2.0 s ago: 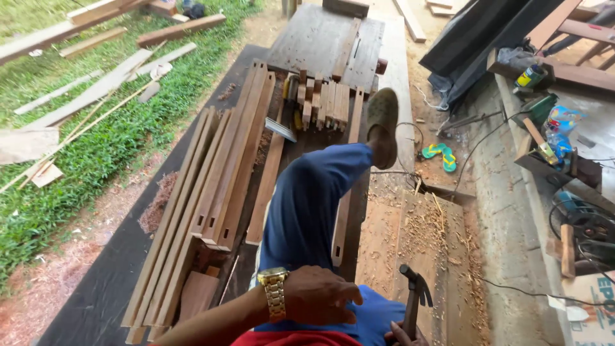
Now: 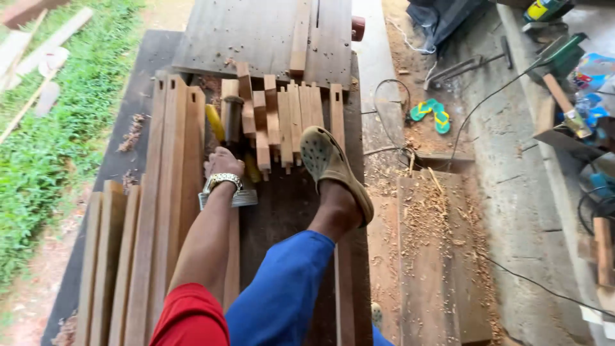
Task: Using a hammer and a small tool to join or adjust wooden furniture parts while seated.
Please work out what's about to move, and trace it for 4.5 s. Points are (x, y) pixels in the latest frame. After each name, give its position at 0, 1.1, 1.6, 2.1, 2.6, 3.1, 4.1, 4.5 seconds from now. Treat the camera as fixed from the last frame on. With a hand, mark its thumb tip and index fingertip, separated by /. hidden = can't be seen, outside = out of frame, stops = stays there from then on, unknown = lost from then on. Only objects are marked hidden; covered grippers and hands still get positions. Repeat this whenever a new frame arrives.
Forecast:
claw hammer: hidden hidden hidden (428, 335) (422, 337) (423, 341) outside outside
yellow-handled chisel: (215, 123) (281, 203) (279, 213) (267, 207) (219, 307) (364, 318) (353, 285) (397, 324)
brown wooden-handled chisel: (232, 120) (261, 208) hidden hidden hidden hidden hidden hidden
left hand: (240, 161)/(219, 151) (271, 244)/(265, 224) (284, 237)/(283, 226) (273, 263)/(280, 244) (253, 300)/(290, 258) (380, 314)/(371, 303) (355, 284)/(338, 264) (406, 324)/(404, 318)

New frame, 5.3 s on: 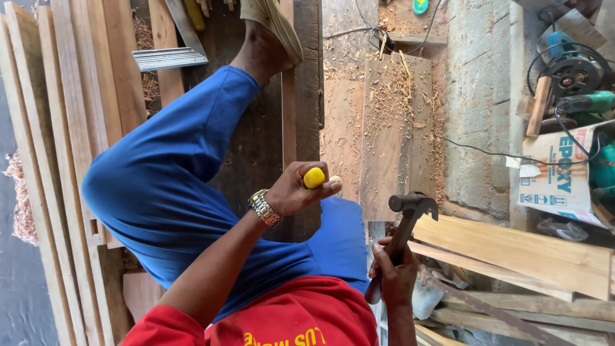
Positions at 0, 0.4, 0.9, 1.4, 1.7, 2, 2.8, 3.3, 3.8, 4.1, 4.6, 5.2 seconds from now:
claw hammer: (400, 235) (407, 239) (415, 245) (410, 243) (408, 244) (404, 243) (393, 239) stops
yellow-handled chisel: (312, 178) (310, 179) (301, 181) (296, 175) (281, 167) (257, 162) (292, 170) (292, 171) (294, 172) (293, 172) (298, 173) (317, 175)
left hand: (340, 187)/(322, 191) (337, 188)/(319, 190) (329, 185)/(312, 189) (324, 177)/(309, 184) (306, 163)/(298, 169) (274, 146)/(270, 151) (320, 169)/(308, 177) (319, 168)/(308, 177) (320, 168)/(309, 177) (320, 168)/(309, 177) (325, 171)/(312, 180) (342, 176)/(324, 182)
right hand: (377, 246)/(381, 243) (382, 250)/(386, 237) (389, 252)/(394, 244) (381, 253)/(387, 245) (381, 253)/(387, 245) (379, 253)/(385, 244) (369, 253)/(381, 248) (365, 256)/(379, 251) (365, 256)/(378, 250) stops

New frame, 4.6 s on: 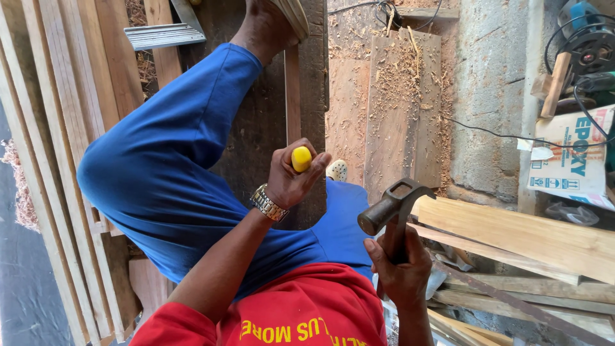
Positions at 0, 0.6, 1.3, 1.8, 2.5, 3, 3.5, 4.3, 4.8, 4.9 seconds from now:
claw hammer: (394, 229) (394, 227) (388, 190) (346, 185) (338, 200) (330, 196) (326, 210) (342, 238) (339, 226) (359, 250)
yellow-handled chisel: (301, 160) (320, 161) (315, 168) hidden hidden hidden hidden (301, 192) stops
left hand: (328, 158)/(315, 166) (346, 163)/(327, 168) (340, 165)/(324, 172) (334, 182)/(331, 164) (329, 185)/(325, 174) (329, 183)/(322, 189) (328, 187)/(324, 190) (324, 189)/(316, 192) stops
right hand: (369, 242)/(383, 234) (370, 241)/(385, 234) (375, 218)/(396, 189) (362, 215)/(372, 196) (362, 233)/(373, 209) (357, 232)/(369, 211) (353, 235)/(366, 222) (357, 250)/(370, 229) (350, 243)/(365, 225) (348, 240)/(361, 222)

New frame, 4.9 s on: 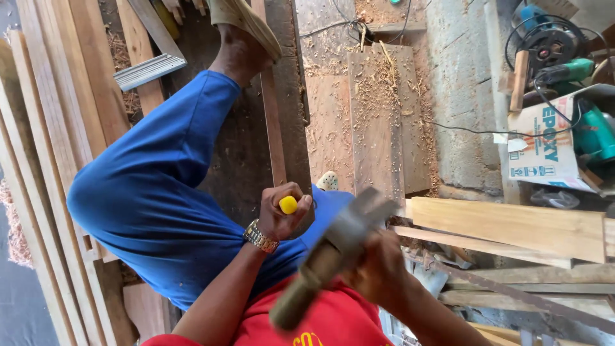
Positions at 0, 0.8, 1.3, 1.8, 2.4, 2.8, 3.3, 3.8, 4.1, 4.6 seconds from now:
claw hammer: (341, 252) (372, 229) (386, 237) (386, 239) (399, 228) (346, 201) (333, 202) (326, 210) (354, 212) (325, 210)
yellow-handled chisel: (287, 205) (281, 179) (313, 190) (313, 190) (314, 192) (306, 194) (305, 197) (305, 199) stops
left hand: (307, 198)/(300, 201) (315, 177)/(301, 186) (338, 198)/(312, 198) (339, 198)/(311, 198) (337, 201)/(314, 197) (326, 206)/(323, 199) (318, 210)/(310, 206) (315, 207)/(313, 209) (317, 210)/(308, 208) (318, 214)/(310, 211)
right hand: (330, 244)/(340, 224) (353, 240)/(370, 237) (369, 252)/(389, 233) (369, 251)/(380, 245) (381, 237)/(393, 227) (364, 227)/(370, 214) (354, 233)/(360, 216) (348, 238)/(353, 217) (354, 236)/(359, 227) (353, 232)/(359, 219)

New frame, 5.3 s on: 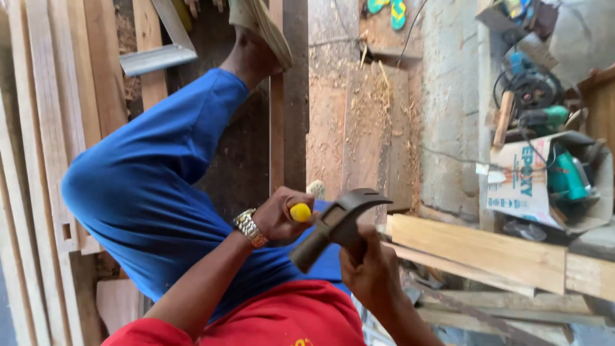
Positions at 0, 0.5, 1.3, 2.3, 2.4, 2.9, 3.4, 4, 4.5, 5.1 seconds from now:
claw hammer: (346, 231) (364, 231) (342, 245) (339, 241) (340, 239) (336, 234) (333, 235) (329, 229) (333, 238) (338, 239)
yellow-handled chisel: (300, 212) (298, 224) (226, 163) (274, 170) (275, 173) (268, 171) (261, 175) (257, 169) (261, 163) (214, 182)
left hand: (316, 216)/(304, 213) (318, 216)/(299, 222) (257, 155)/(247, 157) (281, 173)/(276, 162) (276, 178)/(270, 166) (275, 179)/(255, 155) (266, 187)/(247, 159) (265, 180)/(244, 148) (267, 168)/(247, 137) (250, 179)/(247, 172)
right hand: (344, 247)/(352, 229) (346, 244)/(356, 239) (328, 250)/(337, 253) (327, 244)/(334, 247) (327, 244)/(334, 247) (326, 243)/(332, 247) (322, 242)/(329, 247) (318, 234)/(326, 240) (322, 241)/(328, 247) (326, 238)/(332, 241)

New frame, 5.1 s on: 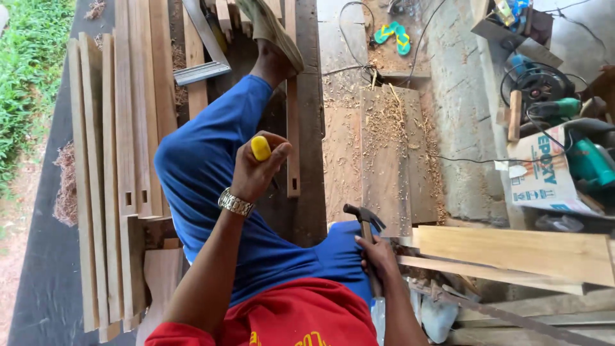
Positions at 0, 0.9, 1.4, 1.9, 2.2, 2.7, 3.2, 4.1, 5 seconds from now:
claw hammer: (368, 240) (372, 243) (365, 252) (360, 259) (367, 251) (372, 248) (376, 245) (371, 234) (343, 248)
yellow-handled chisel: (261, 151) (285, 168) (279, 204) (284, 211) (273, 198) (272, 197) (277, 195) (280, 197) (287, 208)
left hand: (288, 147)/(286, 146) (315, 169)/(302, 172) (307, 201)/(292, 204) (298, 206)/(296, 209) (298, 203)/(289, 196) (295, 200)/(291, 194) (297, 199)/(294, 192) (300, 201)/(297, 193) (307, 208)/(303, 202)

